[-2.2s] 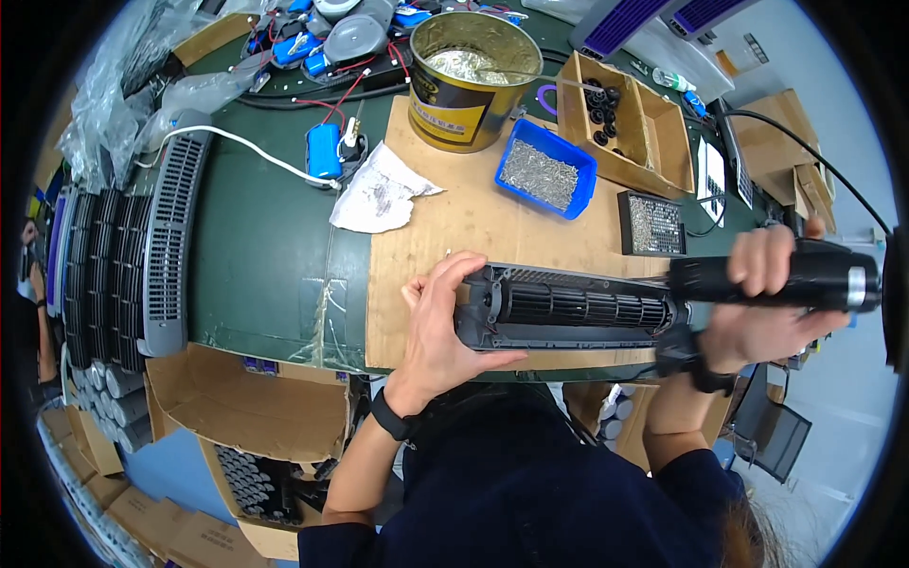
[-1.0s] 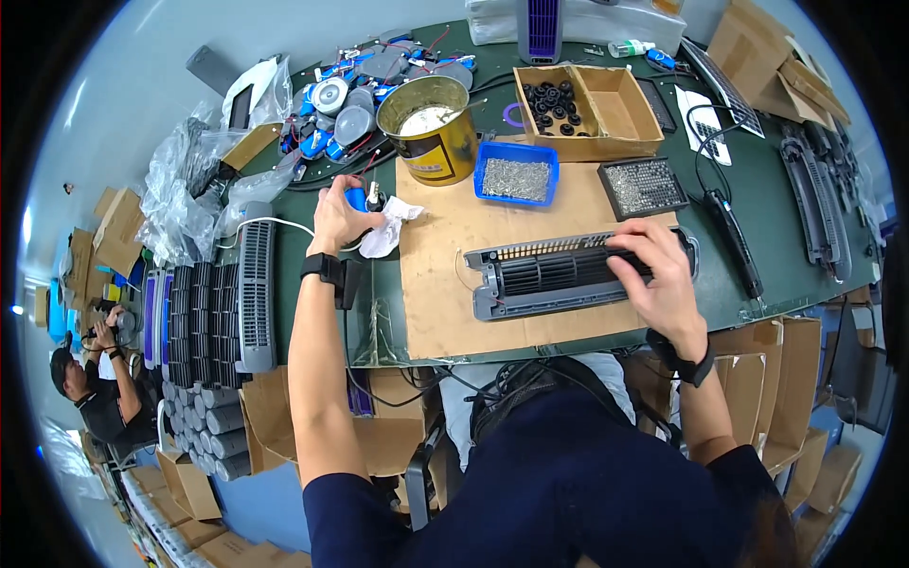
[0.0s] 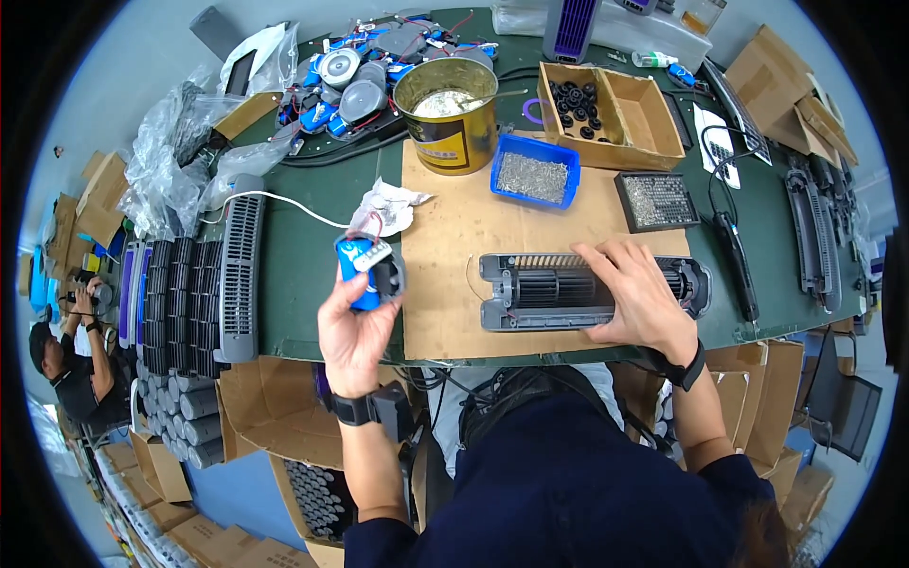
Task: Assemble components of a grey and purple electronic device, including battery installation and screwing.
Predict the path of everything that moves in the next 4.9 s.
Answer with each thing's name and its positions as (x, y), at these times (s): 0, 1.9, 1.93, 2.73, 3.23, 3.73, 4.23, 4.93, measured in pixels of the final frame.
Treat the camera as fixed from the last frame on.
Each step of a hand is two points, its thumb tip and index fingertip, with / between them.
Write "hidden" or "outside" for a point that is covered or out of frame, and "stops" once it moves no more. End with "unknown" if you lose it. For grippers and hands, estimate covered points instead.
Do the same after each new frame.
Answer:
grey fan housing with black rotor: (594, 291) (591, 295) (591, 295) (592, 283) (591, 281) (582, 288) (559, 301) (596, 288)
black electric screwdriver: (737, 266) (737, 266) (737, 266) (741, 258) (795, 254) (603, 171) (569, 182) (814, 216)
grey end cap with blue battery: (369, 271) (417, 257) stops
left hand: (361, 280)/(355, 235) (528, 346)/(497, 286) (528, 347)/(497, 287) (538, 335)/(480, 250) (534, 314)/(483, 247) (518, 286)/(486, 245) (521, 290)/(487, 245) (519, 294)/(488, 250)
right hand: (597, 323)/(582, 247) (600, 336)/(581, 244) (601, 336)/(581, 245) (737, 252)/(751, 230) (814, 234)/(804, 198) (730, 199)/(591, 111) (671, 211)/(540, 157) (831, 213)/(814, 179)

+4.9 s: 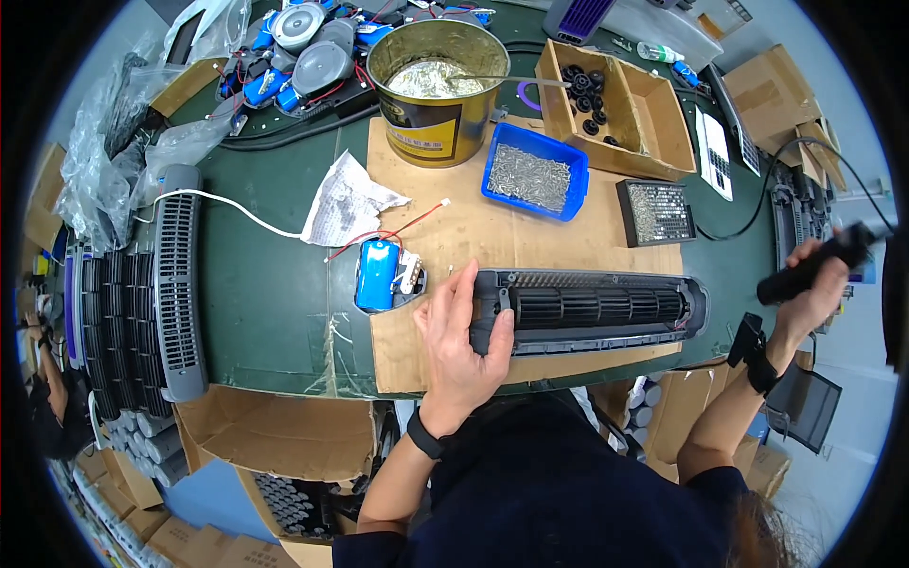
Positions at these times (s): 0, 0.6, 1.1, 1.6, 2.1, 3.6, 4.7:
grey fan housing with black rotor: (589, 311) (608, 311) stops
black electric screwdriver: (817, 264) (721, 280) (735, 307) stops
grey end cap with blue battery: (386, 275) (386, 275) (394, 296) (475, 352) (493, 367) (522, 357) (511, 363)
left hand: (505, 317)/(471, 266) (453, 288)/(403, 247) (428, 313)/(368, 256) (515, 384)/(471, 284) (515, 375)/(469, 297) (519, 370)/(491, 302) (530, 395)/(498, 311)
right hand: (837, 271)/(823, 227) (712, 283)/(724, 260) (502, 360)/(497, 349) (507, 380)/(493, 368) (536, 381)/(529, 355) (547, 427)/(542, 431) (537, 375)/(551, 382)

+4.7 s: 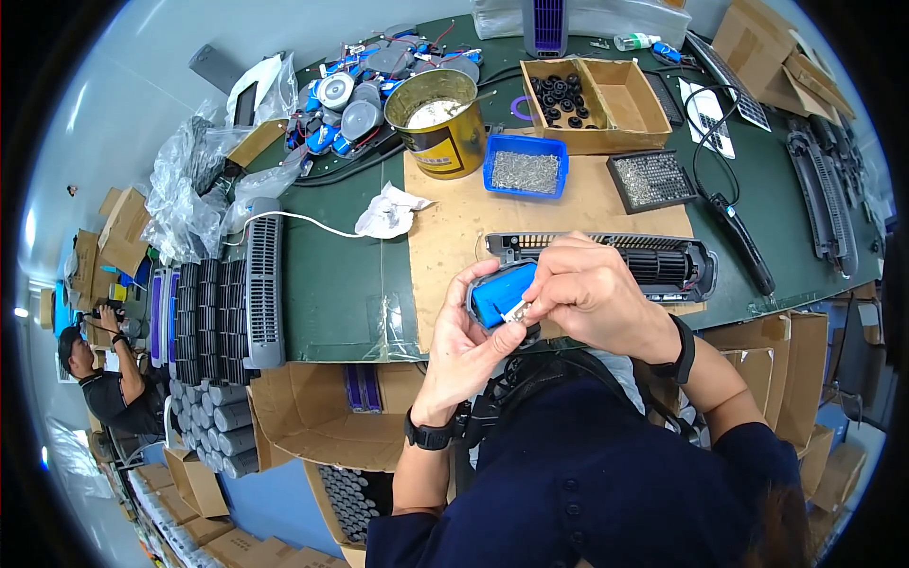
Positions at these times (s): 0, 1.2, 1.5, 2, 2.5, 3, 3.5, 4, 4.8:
grey fan housing with black rotor: (625, 266) (570, 302) (584, 256) (595, 301) (579, 295) (587, 307) (587, 314) (588, 315) (565, 170)
grey end cap with blue battery: (504, 297) (337, 300) (378, 294) (465, 263) (485, 267) (494, 265) (493, 274) (496, 278) (625, 186)
left hand: (524, 325)/(495, 262) (349, 296)/(314, 287) (384, 297)/(358, 276) (486, 272)/(447, 252) (498, 280)/(468, 255) (508, 278)/(496, 240) (472, 247)/(497, 231) (535, 339)/(496, 232) (623, 252)/(652, 134)
right hand: (534, 312)/(541, 312) (469, 285)/(486, 249) (476, 270)/(494, 260) (559, 317)/(538, 255) (498, 251)/(535, 235) (523, 290)/(514, 276) (526, 294)/(514, 286) (536, 297)/(514, 302) (747, 293)/(693, 70)

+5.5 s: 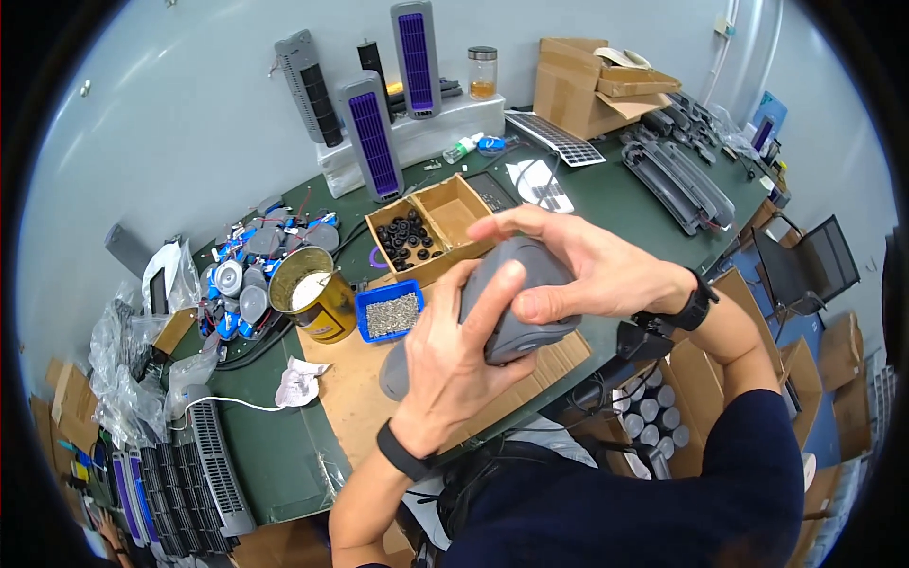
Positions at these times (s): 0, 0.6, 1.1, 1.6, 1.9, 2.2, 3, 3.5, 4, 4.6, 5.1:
grey fan housing with black rotor: (426, 355) (403, 399) (420, 389) (420, 383) (421, 385) (421, 390) (418, 399) (423, 393) (475, 406) (488, 435) (496, 443)
black electric screwdriver: hidden (612, 247) (534, 193) (527, 201) (525, 203) (553, 194) (513, 231) (541, 201) (536, 204) (563, 199) (525, 243)
grey end cap with blue battery: (523, 295) (486, 355) (498, 345) (498, 341) (498, 343) (499, 343) (500, 345) (502, 343) (479, 393) (490, 420) (498, 426)
left hand: (523, 346)/(512, 263) (471, 400)/(487, 327) (490, 385)/(499, 321) (492, 379)/(500, 318) (494, 382)/(499, 321) (495, 380)/(499, 319) (493, 381)/(494, 321) (490, 385)/(489, 317) (490, 438)/(464, 360) (507, 461)/(468, 384) (515, 470)/(472, 390)
right hand: (512, 317)/(478, 239) (595, 237)/(597, 229) (583, 180)/(523, 181) (571, 187)/(516, 191) (569, 193)/(513, 198) (637, 187)/(544, 163) (574, 214)/(481, 242) (614, 188)/(535, 176) (579, 193)/(523, 195) (646, 194)/(558, 166) (593, 178)/(517, 181)

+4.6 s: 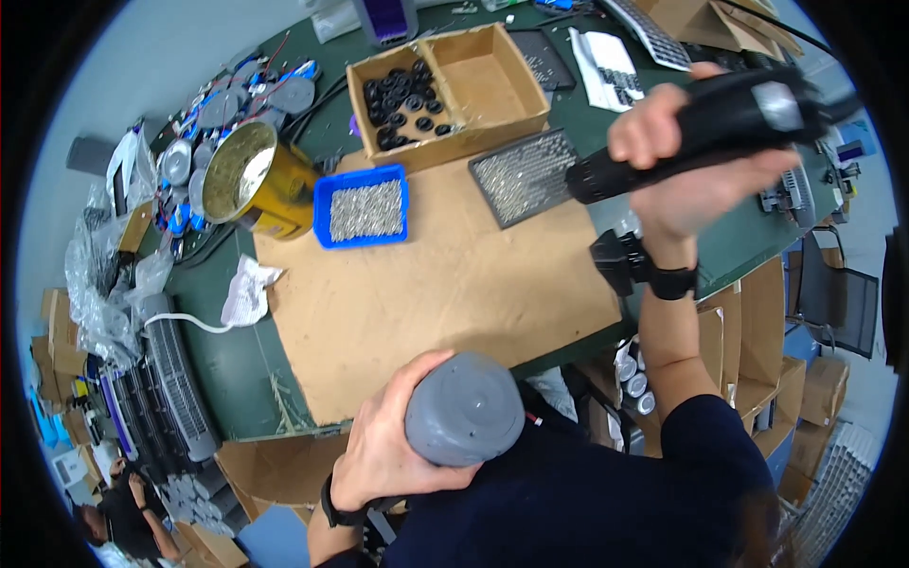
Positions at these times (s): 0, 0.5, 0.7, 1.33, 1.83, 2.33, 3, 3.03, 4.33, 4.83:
grey fan housing with black rotor: (459, 426) (471, 432) (471, 432) (479, 427) (463, 423) (461, 423) (468, 412) (467, 413) (252, 486) (423, 307)
black electric screwdriver: (696, 131) (651, 229) (648, 235) (645, 221) (636, 113) (619, 112) (665, 250) (652, 256) (711, 160) (687, 197)
grey end cap with blue battery: (466, 406) (476, 414) (476, 414) (483, 408) (473, 401) (470, 401) (467, 395) (465, 396) (184, 490) (294, 343)
left hand: (474, 458)/(446, 351) (481, 469)/(450, 363) (481, 469)/(451, 366) (483, 461)/(468, 357) (487, 454)/(454, 346) (484, 453)/(447, 344) (476, 447)/(447, 345) (475, 448)/(445, 346) (263, 545)/(156, 428) (342, 382)/(290, 308)
right hand: (802, 196)/(690, 64) (785, 149)/(660, 70) (796, 141)/(624, 62) (769, 154)/(651, 114) (711, 123)/(607, 78) (690, 126)/(577, 85) (793, 132)/(693, 83) (792, 136)/(686, 83) (741, 120)/(706, 91) (679, 196)/(681, 162)

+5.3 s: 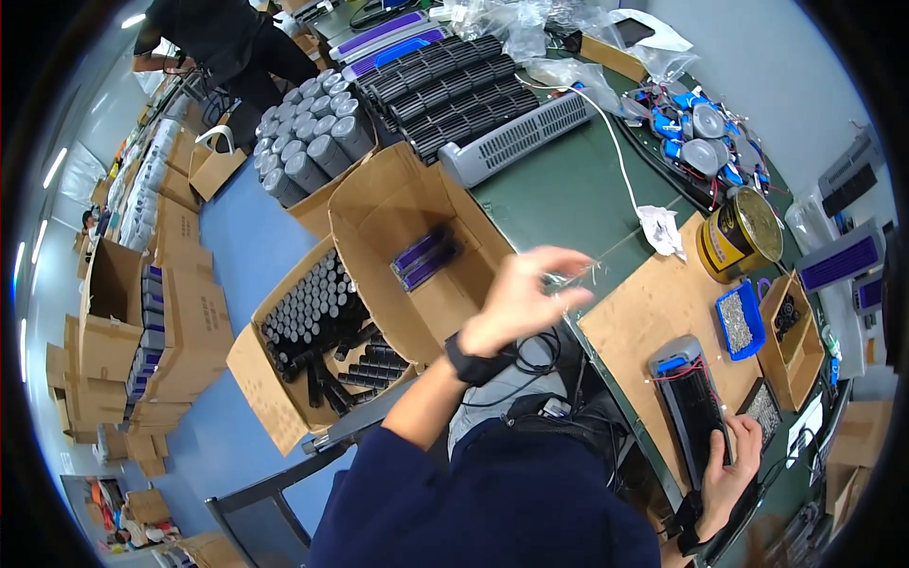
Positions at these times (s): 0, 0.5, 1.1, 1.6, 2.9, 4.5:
grey fan housing with black rotor: (696, 412) (688, 414) (693, 420) (700, 437) stops
purple and grey grille panel: (474, 333) (474, 333) (474, 333) (474, 333) (486, 318) (719, 282)
left hand: (581, 302)/(583, 262) (321, 181)/(315, 170) (359, 144)/(354, 133) (311, 130)/(311, 134) (491, 329)/(483, 336) (608, 370)/(665, 310)
right hand: (720, 436)/(732, 421) (717, 408)/(732, 389) (712, 412)/(727, 387) (568, 284)/(547, 224) (567, 333)/(564, 239) (782, 440)/(785, 429)

